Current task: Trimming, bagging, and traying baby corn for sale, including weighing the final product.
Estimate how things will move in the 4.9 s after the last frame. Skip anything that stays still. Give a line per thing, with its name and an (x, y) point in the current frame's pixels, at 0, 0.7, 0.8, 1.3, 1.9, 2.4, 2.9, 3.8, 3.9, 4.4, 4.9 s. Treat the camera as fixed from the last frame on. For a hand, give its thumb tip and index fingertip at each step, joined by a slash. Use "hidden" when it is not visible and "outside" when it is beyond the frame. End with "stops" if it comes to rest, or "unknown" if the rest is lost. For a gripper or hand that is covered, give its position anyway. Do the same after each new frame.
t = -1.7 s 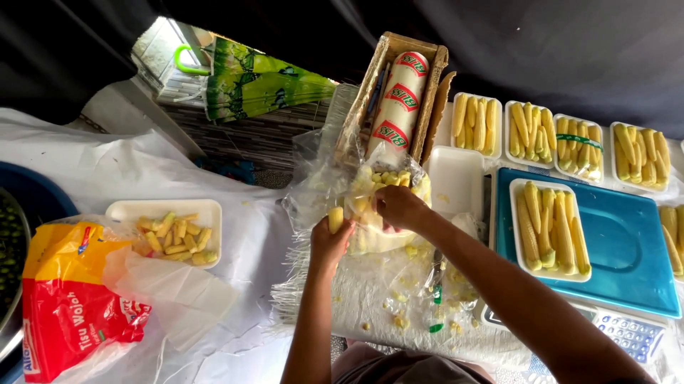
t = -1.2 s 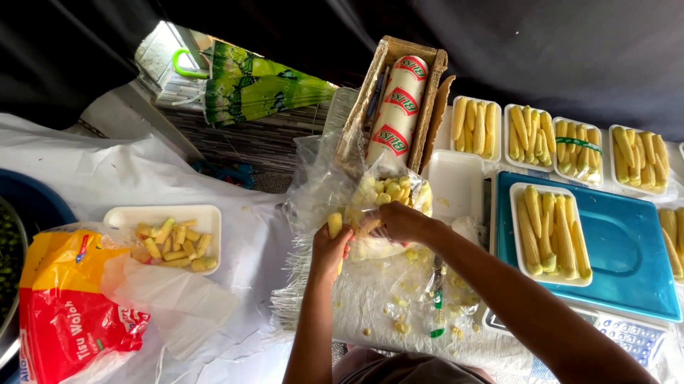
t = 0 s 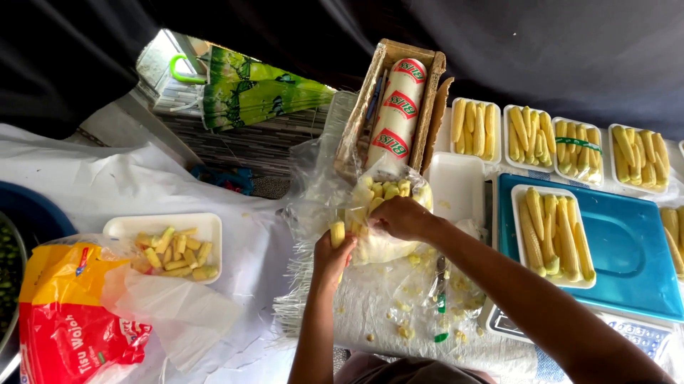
short baby corn cob: (338, 237) (339, 235) (340, 235) (339, 234) (339, 234) (337, 235) (380, 232) (409, 248) (417, 252) (465, 274) (441, 283)
thick baby corn cob: hidden hidden hidden hidden hidden (387, 197) (435, 207) (430, 271) (434, 273) (490, 309) (461, 317)
slim green-ended baby corn cob: hidden hidden hidden hidden hidden hidden (444, 192) (491, 256) (499, 263) (504, 290) (474, 282)
left hand: (356, 240)/(352, 239) (357, 239)/(353, 238) (358, 239)/(354, 238) (358, 239)/(353, 238) (358, 237)/(353, 237) (356, 237)/(350, 239) (399, 215)/(391, 186) (428, 252)/(420, 245) (435, 255)/(426, 247) (513, 281)/(505, 278) (489, 311)/(472, 277)
right hand: (371, 225)/(367, 227) (373, 229)/(370, 233) (370, 235)/(373, 238) (372, 243)/(385, 241) (375, 234)/(383, 239) (411, 172)/(406, 175) (487, 204)/(480, 196) (488, 268)/(478, 263) (497, 271)/(486, 267) (502, 298)/(493, 285) (476, 288)/(474, 277)

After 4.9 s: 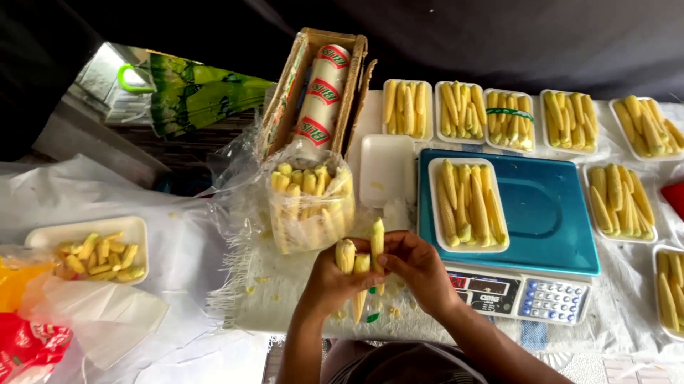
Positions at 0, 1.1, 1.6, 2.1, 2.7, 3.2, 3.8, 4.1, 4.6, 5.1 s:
short baby corn cob: (345, 256) (359, 195) (376, 183) (387, 174) stops
thick baby corn cob: (360, 286) (364, 289) (386, 286) (313, 273) (307, 269) (315, 281) (307, 271) (311, 272) (323, 271) (319, 272)
slim green-ended baby corn cob: (377, 252) (377, 261) (412, 269) (328, 261) (324, 264) (293, 259) (272, 283) (273, 287) (284, 283) (328, 251)
green-handled knife: (373, 292) (373, 292) (373, 292) (373, 292) (386, 276) (378, 299) (339, 294) (338, 291) (353, 271) (327, 289)
left hand: (384, 277)/(374, 248) (367, 202)/(366, 181) (409, 172)/(392, 158) (329, 270)/(334, 268) (319, 273)/(336, 254) (314, 283)/(328, 265) (315, 287)/(314, 260) (319, 288)/(318, 260) (325, 285)/(328, 258) (320, 268)/(326, 237)
right hand: (378, 258)/(378, 247) (365, 270)/(364, 262) (390, 284)/(396, 264) (377, 280)/(380, 269) (391, 290)/(384, 277) (369, 322)/(377, 302) (343, 311)/(349, 257) (337, 303)/(340, 254) (361, 285)/(355, 252) (326, 303)/(330, 251)

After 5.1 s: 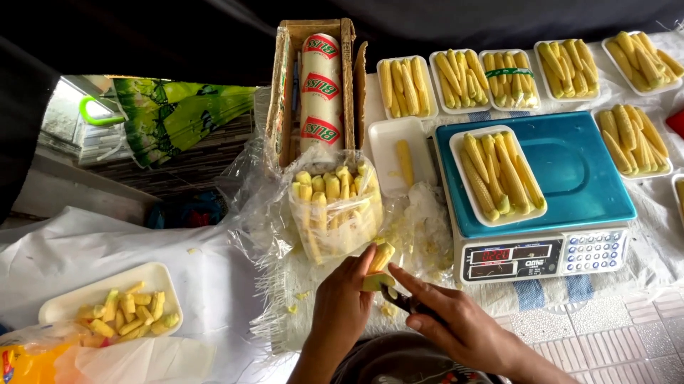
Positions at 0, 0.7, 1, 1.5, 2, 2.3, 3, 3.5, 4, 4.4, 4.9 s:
thick baby corn cob: (375, 282) (382, 261) (382, 271) (423, 287) (515, 259) (597, 170) (599, 186) (607, 183) (601, 178) (606, 178) (604, 162)
slim green-ended baby corn cob: (379, 258) (352, 270) (344, 260) (387, 267) (443, 261) (444, 252) (461, 198) (473, 160) stops
green-handled knife: (404, 303) (434, 261) (417, 276) stops
left hand: (375, 277)/(373, 243) (380, 271)/(387, 246) (375, 265)/(393, 251) (415, 276)/(413, 283) (482, 267)/(479, 267) (458, 242)/(462, 229) (498, 191)/(512, 192) (495, 179)/(491, 171) (406, 197)/(401, 238) (465, 202)/(456, 201) (510, 214)/(500, 178)
right hand: (407, 318)/(392, 260) (430, 259)/(432, 222) (415, 268)/(414, 263) (428, 295)/(423, 274) (519, 262)/(507, 251) (589, 179)/(580, 170) (598, 199)/(612, 187) (607, 194)/(624, 183) (604, 188)/(621, 168) (612, 187)/(623, 169) (600, 170)/(619, 153)

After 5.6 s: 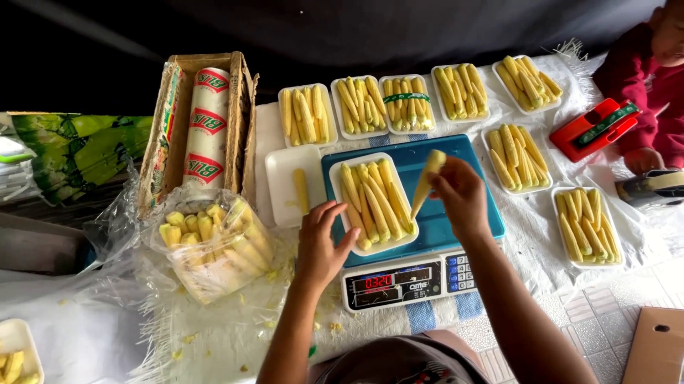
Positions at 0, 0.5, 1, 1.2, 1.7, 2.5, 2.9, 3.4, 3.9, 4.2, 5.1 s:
thick baby corn cob: (426, 181) (387, 189) (386, 187) stops
slim green-ended baby corn cob: (351, 189) (351, 189) (351, 189) (351, 189) (351, 189) (351, 189) (351, 189) (351, 189) (350, 188) (344, 183) (296, 184)
left hand: (359, 229)/(346, 204) (340, 234)/(327, 211) (344, 228)/(333, 205) (340, 229)/(328, 206) (242, 258)/(237, 254) (235, 312)/(246, 310) (229, 328)/(245, 328) (315, 221)/(307, 216) (355, 177)/(340, 186) (345, 174)/(336, 183) (293, 175)/(287, 184)
right hand: (428, 175)/(435, 163) (386, 176)/(387, 163) (388, 179)/(387, 165) (396, 168)/(402, 161) (515, 212)/(515, 242) (495, 327)/(475, 321) (417, 229)/(427, 225) (428, 232)/(434, 229) (492, 257)/(491, 261) (486, 254)/(483, 255) (478, 254)/(473, 254)

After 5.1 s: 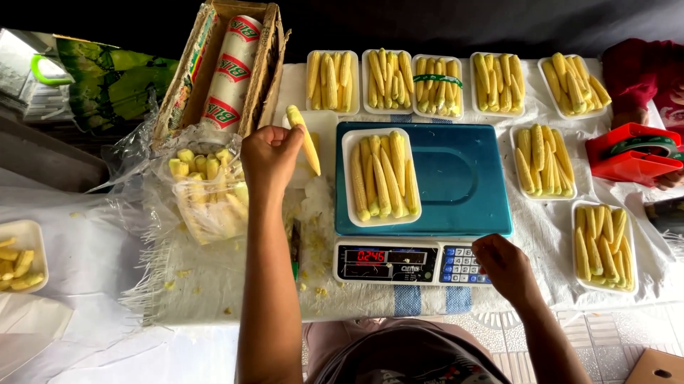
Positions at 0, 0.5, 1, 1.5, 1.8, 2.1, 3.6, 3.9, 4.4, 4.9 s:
slim green-ended baby corn cob: (305, 140) (342, 152) (361, 162) stops
thin baby corn cob: (411, 187) (411, 187) (411, 187) (411, 187) (411, 187) (411, 187) (475, 178) (469, 179) (450, 182) (416, 190)
left hand: (303, 131)/(297, 140) (348, 147)/(335, 155) (364, 153)/(352, 156) (336, 142)/(327, 150) (300, 144)/(298, 151) (282, 150)/(280, 160) (262, 163)/(260, 173) (261, 166)/(258, 175) (274, 168)/(272, 178) (263, 175)/(261, 184)
right hand: (479, 250)/(474, 250) (477, 255)/(473, 256) (485, 260)/(481, 261) (482, 256)/(477, 257) (476, 252)/(472, 253) (456, 226)/(454, 231) (479, 194)/(476, 204) (475, 195)/(469, 204) (453, 200)/(452, 208) (418, 202)/(427, 207)

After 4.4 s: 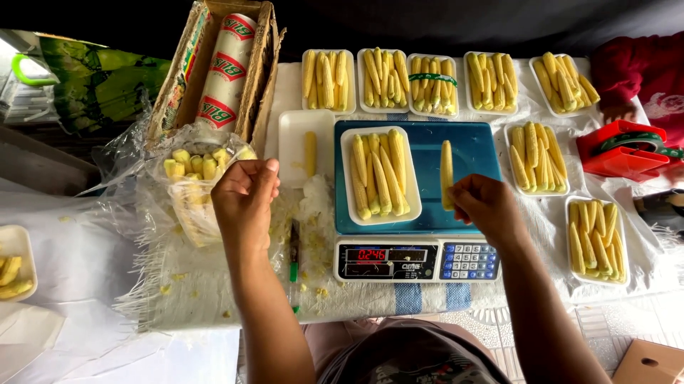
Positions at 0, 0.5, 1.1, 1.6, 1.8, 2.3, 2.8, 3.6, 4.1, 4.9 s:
thick baby corn cob: (398, 158) (398, 158) (397, 156) (518, 86) (527, 91) (298, 132) (9, 214) outside outside (95, 187)
thin baby corn cob: (447, 175) (413, 184) stops
left hand: (274, 161)/(272, 171) (263, 169)/(261, 178) (223, 181)/(223, 191) (208, 174)/(210, 183) (198, 167)/(197, 173) (207, 174)/(233, 149) (23, 208)/(36, 171) outside outside (191, 194)/(186, 177)
right hand: (451, 193)/(449, 201) (415, 196)/(424, 201) (392, 148)/(406, 151) (537, 79)/(532, 91) (556, 83)/(552, 98) (330, 138)/(338, 142) (202, 128)/(190, 128) (255, 190)/(261, 194) (236, 166)/(243, 170) (255, 210)/(249, 200)

